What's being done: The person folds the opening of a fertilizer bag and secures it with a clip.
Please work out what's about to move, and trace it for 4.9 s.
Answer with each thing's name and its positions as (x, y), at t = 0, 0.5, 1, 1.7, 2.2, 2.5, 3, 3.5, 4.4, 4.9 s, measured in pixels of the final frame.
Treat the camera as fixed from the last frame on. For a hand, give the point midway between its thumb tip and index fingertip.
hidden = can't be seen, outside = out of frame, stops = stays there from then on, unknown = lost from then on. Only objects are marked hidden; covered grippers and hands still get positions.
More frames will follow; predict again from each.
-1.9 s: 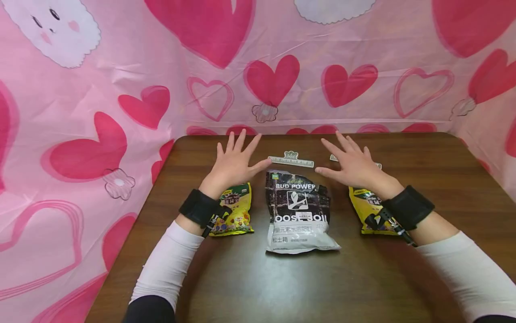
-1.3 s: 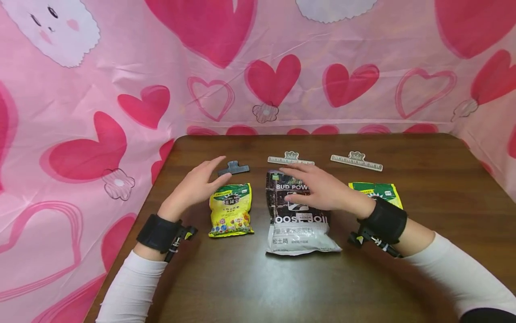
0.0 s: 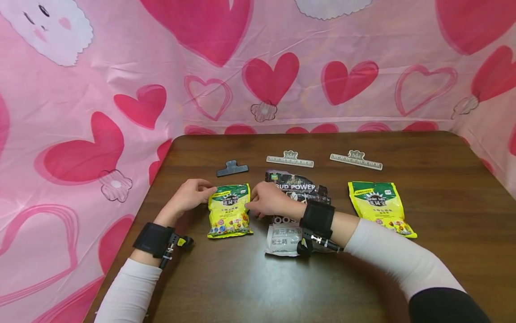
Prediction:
small yellow and green fertilizer bag: (230, 211) (230, 211) (230, 210) (233, 199) (235, 191) (236, 194) stops
left hand: (209, 189) (210, 191) (210, 187) (211, 177) (212, 172) (210, 175) (211, 176) (209, 176) (213, 186) (212, 187)
right hand: (244, 207) (243, 204) (245, 198) (249, 188) (252, 184) (252, 187) (254, 187) (249, 185) (245, 187) (244, 187)

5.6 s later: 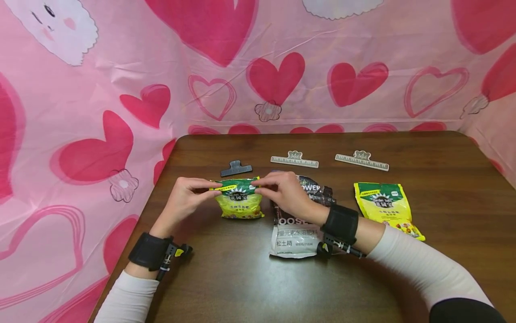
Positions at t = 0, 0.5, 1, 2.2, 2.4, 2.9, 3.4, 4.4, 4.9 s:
left hand: (216, 190) (217, 191) (215, 194) (220, 194) (223, 194) (227, 197) (226, 198) (223, 200) (219, 199)
right hand: (249, 188) (251, 190) (252, 191) (246, 193) (241, 195) (230, 196) (229, 195) (238, 197) (243, 197)

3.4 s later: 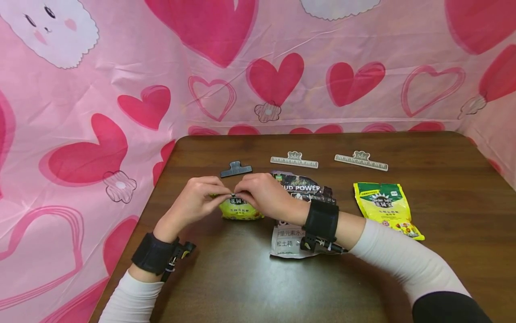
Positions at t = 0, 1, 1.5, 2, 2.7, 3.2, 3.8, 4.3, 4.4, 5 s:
left hand: (227, 198) (224, 200) (220, 200) (217, 199) (215, 198) (216, 199) (219, 174) (229, 157) (230, 157) (235, 164)
right hand: (230, 196) (238, 198) (244, 198) (247, 198) (253, 197) stops

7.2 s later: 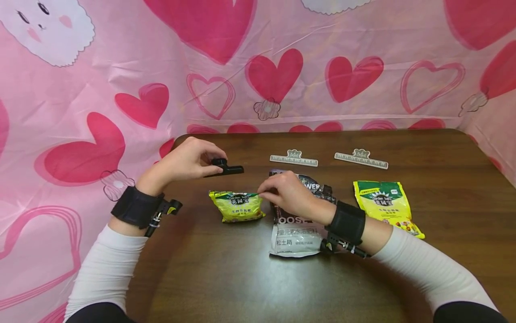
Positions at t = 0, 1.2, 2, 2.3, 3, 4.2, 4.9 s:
black bag clip: (224, 168) (223, 187) (222, 185) (222, 185) (227, 188) (236, 190) (239, 188)
left hand: (220, 167) (223, 185) (222, 183) (223, 182) (230, 185) (238, 186) (239, 187)

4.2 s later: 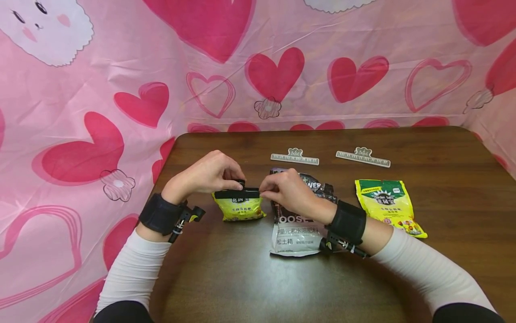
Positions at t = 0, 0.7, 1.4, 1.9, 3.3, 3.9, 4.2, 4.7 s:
small yellow and green fertilizer bag: (240, 207) (242, 207) (242, 208) (232, 208) (222, 207) stops
black bag clip: (237, 192) (240, 190) (239, 187) (229, 188) (222, 184) stops
left hand: (239, 187) (239, 189) (224, 190) (213, 188) (208, 186) (210, 187) (209, 186) (216, 171)
right hand: (256, 195) (257, 195) (255, 193) (244, 192) (236, 188) (238, 191) (238, 192) (248, 179)

